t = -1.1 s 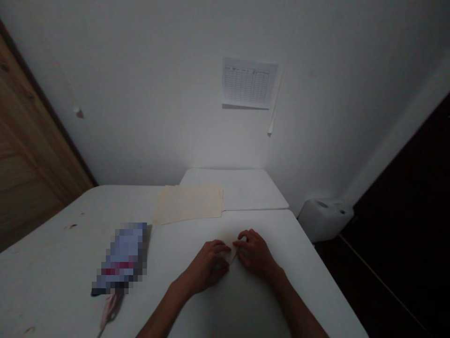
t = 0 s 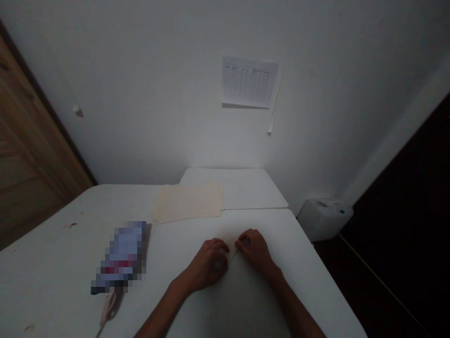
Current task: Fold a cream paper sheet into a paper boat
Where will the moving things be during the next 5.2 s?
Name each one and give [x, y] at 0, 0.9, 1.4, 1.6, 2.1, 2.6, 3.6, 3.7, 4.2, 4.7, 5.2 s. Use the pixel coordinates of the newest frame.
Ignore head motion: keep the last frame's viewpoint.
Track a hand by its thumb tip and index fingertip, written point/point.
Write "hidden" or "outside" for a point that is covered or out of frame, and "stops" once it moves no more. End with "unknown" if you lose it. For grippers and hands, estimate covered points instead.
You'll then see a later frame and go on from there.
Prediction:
folded cream paper sheet: [228, 250] [225, 257] [226, 264] [226, 264] [224, 261] [229, 258] [225, 243] [225, 242] [224, 246] [224, 248] [223, 253]
left hand: [226, 269]/[228, 270] [222, 237]/[221, 238] [222, 241]/[222, 246] [223, 240]/[222, 248] [220, 237]/[219, 244] [234, 276]/[239, 249] [224, 242]/[227, 241] [223, 241]/[226, 240] [223, 240]/[224, 242] [222, 241]/[220, 235] [224, 242]/[226, 246]
right hand: [238, 241]/[240, 241] [234, 243]/[235, 244] [233, 245]/[233, 250] [233, 246]/[233, 250] [235, 245]/[235, 250] [240, 239]/[238, 242] [241, 243]/[240, 242] [241, 243]/[240, 243] [237, 245]/[239, 243] [237, 244]/[238, 244] [236, 250]/[239, 249]

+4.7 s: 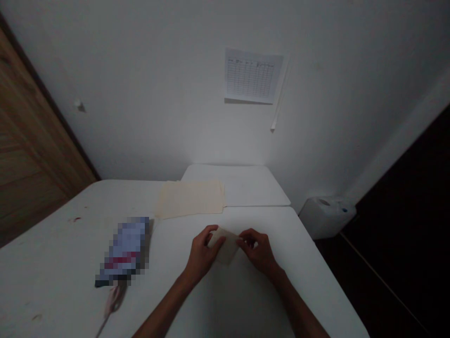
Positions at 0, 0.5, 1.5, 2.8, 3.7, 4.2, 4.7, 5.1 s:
folded cream paper sheet: [226, 245] [225, 250] [225, 250] [229, 253] [227, 252] [228, 251] [230, 249] [231, 245]
left hand: [224, 237]/[222, 232] [226, 239]/[228, 243] [225, 237]/[224, 242] [224, 236]/[224, 236] [219, 237]/[219, 238] [220, 238]/[222, 233] [224, 257]/[232, 254] [226, 239]/[227, 237]
right hand: [239, 241]/[240, 241] [238, 247]/[240, 246] [238, 246]/[241, 246] [244, 238]/[244, 231] [235, 247]/[230, 244] [239, 246]/[234, 246] [244, 246]/[236, 245] [242, 237]/[239, 242]

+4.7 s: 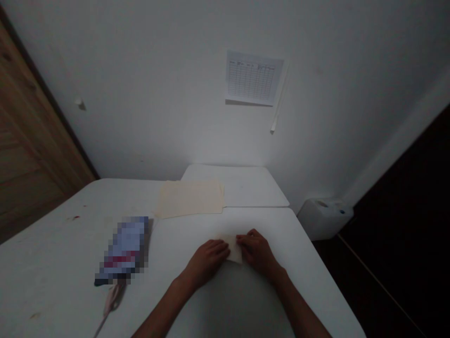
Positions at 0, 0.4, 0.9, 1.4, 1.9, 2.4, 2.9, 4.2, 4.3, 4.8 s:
left hand: [223, 257]/[231, 254] [226, 239]/[227, 237] [218, 242]/[218, 245] [223, 248]/[228, 247] [230, 258]/[232, 251] [228, 263]/[232, 249] [225, 275]/[237, 266] [227, 261]/[232, 265] [226, 257]/[230, 258] [226, 254]/[231, 245]
right hand: [243, 246]/[235, 245] [242, 237]/[238, 242] [239, 243]/[240, 243] [239, 250]/[228, 238] [240, 248]/[230, 234] [239, 249]/[230, 233] [238, 248]/[231, 235] [233, 244]/[229, 234] stops

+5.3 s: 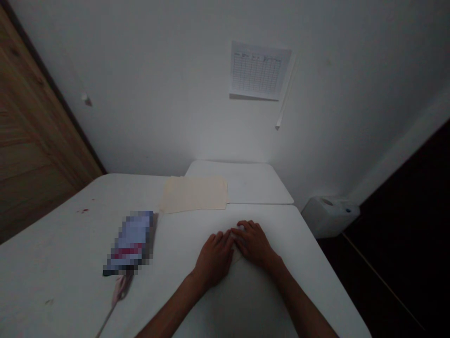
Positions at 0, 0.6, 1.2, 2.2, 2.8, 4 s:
left hand: [230, 251]/[235, 240] [229, 259]/[231, 245] [220, 268]/[222, 249] [225, 269]/[229, 256] [227, 267]/[233, 270] [221, 272]/[229, 272]
right hand: [236, 240]/[232, 231] [237, 241]/[233, 230] [237, 241]/[232, 230] [237, 240]/[234, 230] [237, 240]/[233, 231] [227, 270]/[230, 240]

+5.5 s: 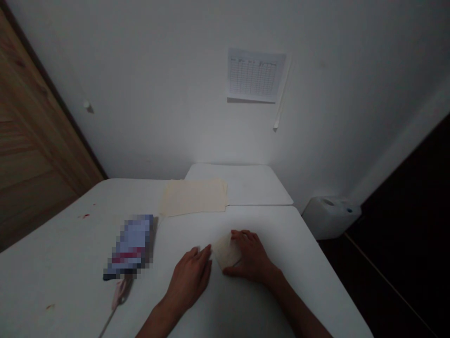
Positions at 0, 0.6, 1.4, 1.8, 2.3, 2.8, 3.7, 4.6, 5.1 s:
left hand: [208, 262]/[212, 249] [224, 249]/[232, 242] [226, 251]/[232, 241] [227, 253]/[231, 243] [232, 261]/[231, 243] [227, 255]/[233, 240] [227, 249]/[232, 242] [230, 255]/[233, 247] [234, 267]/[231, 244]
right hand: [226, 276]/[231, 235] [234, 250]/[230, 233] [241, 246]/[234, 241] [250, 258]/[242, 250] [245, 248]/[239, 245] [235, 242]/[230, 234] [244, 248]/[244, 251] [243, 248]/[237, 244] [238, 244]/[239, 246]

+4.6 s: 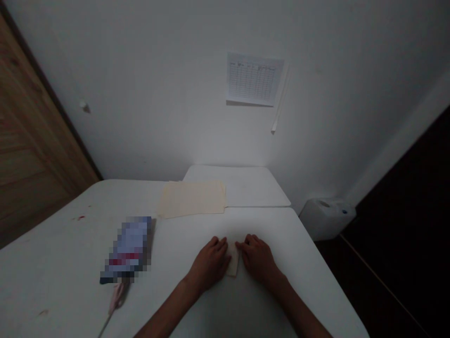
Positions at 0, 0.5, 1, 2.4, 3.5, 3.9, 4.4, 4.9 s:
left hand: [229, 257]/[232, 248] [233, 269]/[230, 246] [225, 259]/[232, 248] [216, 285]/[221, 265] [217, 271]/[225, 258] [216, 266]/[224, 262] [212, 261]/[216, 259] [210, 260]/[210, 263]
right hand: [242, 250]/[236, 246] [237, 246]/[238, 248] [235, 262]/[237, 245] [236, 272]/[238, 247] [244, 265]/[237, 261] [238, 263]/[233, 261] [241, 257]/[237, 260] [243, 255]/[239, 254]

